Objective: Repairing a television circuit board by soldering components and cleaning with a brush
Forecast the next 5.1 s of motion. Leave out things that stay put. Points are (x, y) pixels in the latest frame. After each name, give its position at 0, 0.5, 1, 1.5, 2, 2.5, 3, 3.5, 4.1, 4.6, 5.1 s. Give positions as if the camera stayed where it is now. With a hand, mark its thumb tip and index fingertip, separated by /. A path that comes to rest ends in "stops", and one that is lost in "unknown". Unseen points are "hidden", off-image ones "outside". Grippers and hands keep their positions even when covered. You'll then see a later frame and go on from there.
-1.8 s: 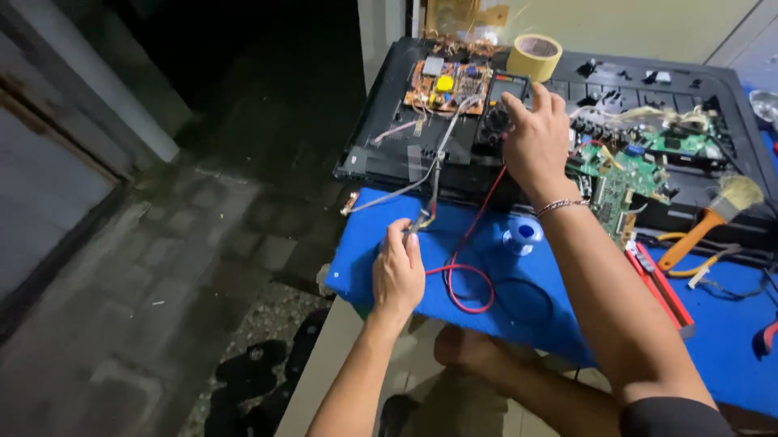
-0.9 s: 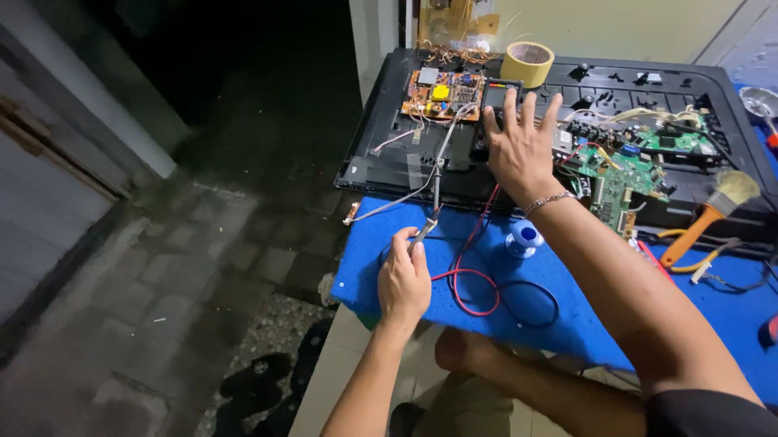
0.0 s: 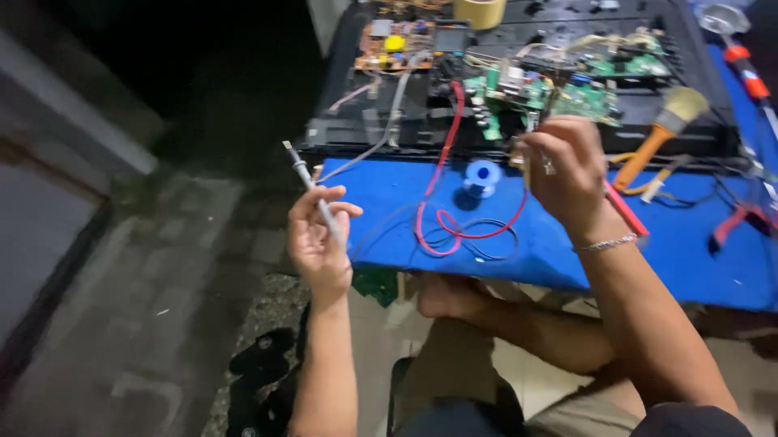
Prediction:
gray multimeter probe with black lead: (314, 192) (526, 157) (525, 170) (534, 172) (535, 174) stops
multimeter probe with red lead: (531, 140) (612, 156) (620, 162) (601, 178) (599, 180) (602, 181) (611, 173) stops
left hand: (343, 212)/(322, 191) (547, 161)/(554, 137) (548, 164)/(548, 156) (553, 166)/(553, 160) (553, 169)/(552, 162) stops
right hand: (524, 141)/(522, 136) (609, 157)/(625, 165) (600, 151)/(600, 142) (574, 174)/(575, 174) (572, 174)/(572, 174) (574, 175)/(575, 176) (589, 162)/(585, 163) (590, 163)/(585, 164) (589, 161)/(585, 164) (592, 162)/(585, 161) (596, 163)/(586, 160)

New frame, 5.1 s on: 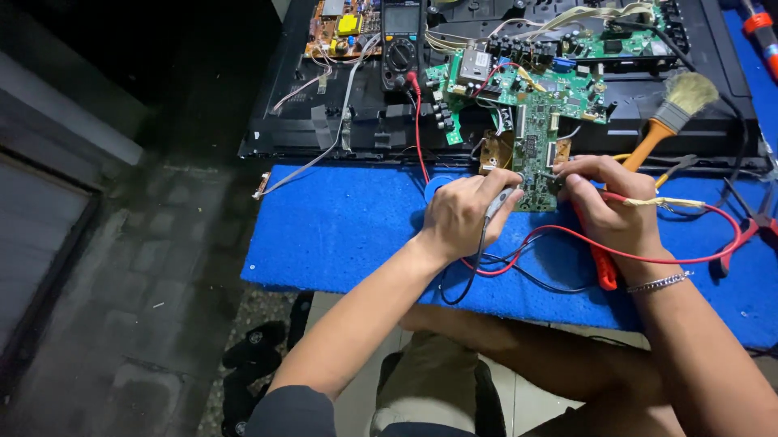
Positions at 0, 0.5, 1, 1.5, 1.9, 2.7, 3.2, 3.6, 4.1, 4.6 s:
gray multimeter probe with black lead: (500, 200) (506, 204) (508, 205) (509, 205) (509, 207) stops
left hand: (518, 193)/(515, 183) (525, 199)/(531, 183) (526, 199)/(532, 181) (527, 198)/(529, 181) (528, 198)/(529, 180) (526, 201)/(534, 182) stops

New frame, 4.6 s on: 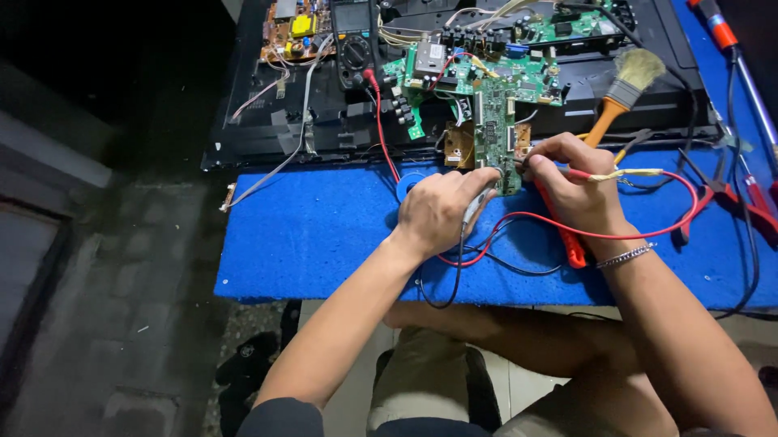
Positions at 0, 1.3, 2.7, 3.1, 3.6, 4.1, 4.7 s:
gray multimeter probe with black lead: (477, 203) (327, 196) stops
multimeter probe with red lead: (559, 170) (616, 155) (564, 209) (594, 182) (641, 157) (633, 59) hidden
narrow green circuit board: (495, 136) (495, 136) (490, 146) (493, 118) (474, 105) (463, 44) (467, 63)
red utility knife: (563, 228) (563, 228) (551, 221) (581, 197) (615, 167) (584, 75) outside
left hand: (492, 192)/(498, 176) (325, 244)/(311, 181) (485, 176)/(463, 124) (473, 127)/(472, 109) (450, 121)/(449, 110) (464, 51)/(448, 40) (457, 80)/(444, 50)
right hand: (533, 157)/(528, 157) (611, 141)/(598, 132) (557, 252)/(590, 247) (586, 228)/(615, 197) (627, 207)/(631, 178) (584, 108)/(596, 101) (605, 0)/outside

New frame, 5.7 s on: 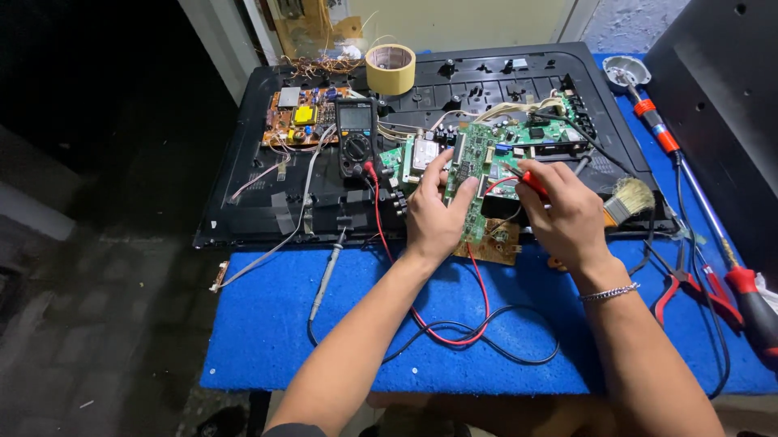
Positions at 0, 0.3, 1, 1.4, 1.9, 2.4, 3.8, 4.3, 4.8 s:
left hand: (469, 182)/(449, 155) (469, 180)/(450, 155) (472, 180)/(454, 155) (474, 182)/(455, 160) (477, 183)/(459, 162) (475, 182)/(456, 160) (477, 182)/(459, 159) (478, 183)/(459, 161) (482, 187)/(463, 167)
right hand: (518, 182)/(518, 164) (515, 185)/(516, 165) (512, 194)/(505, 177) (512, 193)/(508, 178) (513, 191)/(509, 175) (516, 192)/(510, 179) stops

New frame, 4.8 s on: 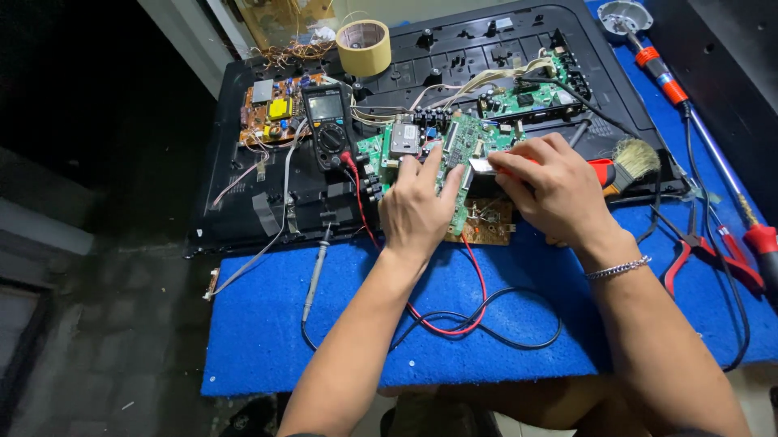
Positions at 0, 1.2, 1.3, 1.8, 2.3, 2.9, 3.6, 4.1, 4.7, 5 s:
left hand: (460, 166)/(439, 147) (475, 195)/(452, 146) (474, 194)/(453, 146) stops

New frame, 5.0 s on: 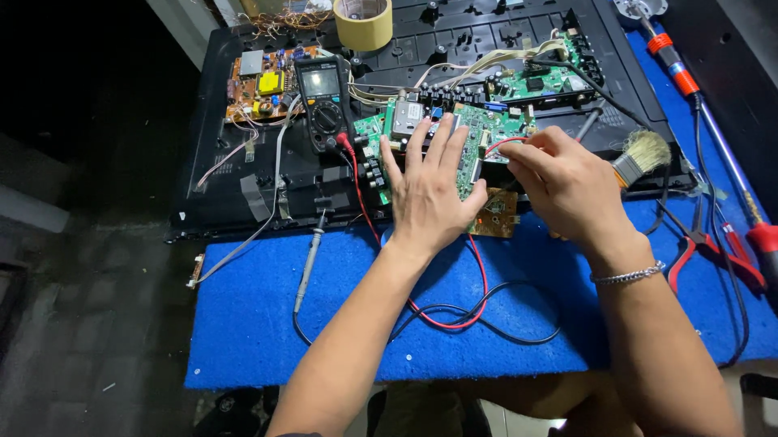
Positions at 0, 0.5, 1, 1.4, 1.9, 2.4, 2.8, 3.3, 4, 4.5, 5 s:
red utility knife: (545, 168) (545, 167) (538, 162) (536, 166) (538, 168) (551, 147) (571, 145) (561, 140) (552, 141) (546, 143) (539, 151)
right hand: (513, 160)/(501, 149) (510, 162)/(498, 152) (508, 159)/(505, 143) (504, 162)/(502, 154) (504, 164)/(499, 154) (544, 140)/(540, 129) (560, 141)/(564, 126) (545, 128)/(546, 101) (537, 133)/(539, 115) (533, 136)/(534, 120) (520, 141)/(517, 127)

